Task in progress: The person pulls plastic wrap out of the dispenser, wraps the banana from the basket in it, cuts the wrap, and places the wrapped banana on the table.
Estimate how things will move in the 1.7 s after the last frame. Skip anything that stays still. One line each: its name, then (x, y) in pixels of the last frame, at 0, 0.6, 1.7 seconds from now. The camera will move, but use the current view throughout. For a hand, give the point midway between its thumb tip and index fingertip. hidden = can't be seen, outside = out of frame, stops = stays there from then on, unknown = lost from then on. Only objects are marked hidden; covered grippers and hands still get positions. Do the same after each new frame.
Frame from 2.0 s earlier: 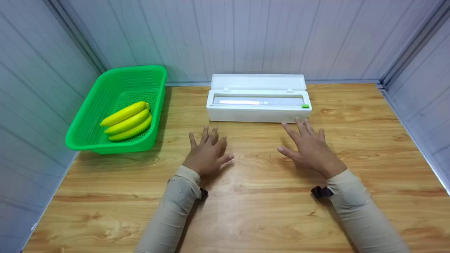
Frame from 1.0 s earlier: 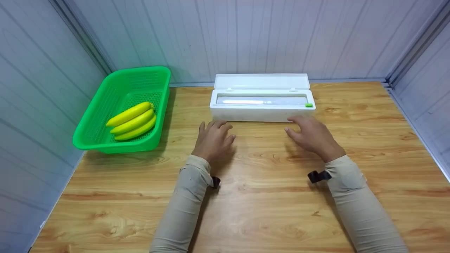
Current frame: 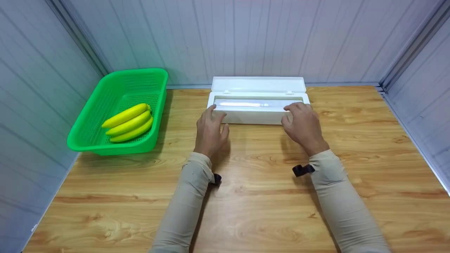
left hand: (224, 118) (228, 109) (226, 104)

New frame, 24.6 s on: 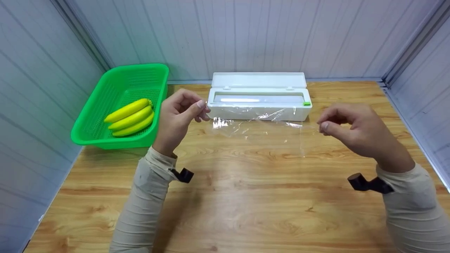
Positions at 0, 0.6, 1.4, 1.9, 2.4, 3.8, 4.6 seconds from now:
clear plastic wrap: (259, 122) (258, 130) (258, 143) (258, 150) (259, 156) (259, 160) (260, 160)
left hand: (201, 101) (205, 118) (216, 143) (220, 168) (221, 186) (220, 193) (219, 155)
right hand: (319, 124) (308, 139) (298, 163) (295, 185) (294, 197) (288, 188) (292, 150)

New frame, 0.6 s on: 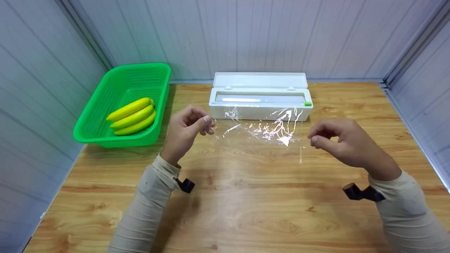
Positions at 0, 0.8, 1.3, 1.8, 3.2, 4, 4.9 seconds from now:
clear plastic wrap: (259, 129) (259, 142) (259, 150) (260, 155) stops
left hand: (207, 117) (218, 142) (221, 167) (222, 185) (220, 192) (220, 154) (221, 149)
right hand: (309, 139) (299, 163) (296, 185) (294, 196) (288, 188) (293, 150) (292, 143)

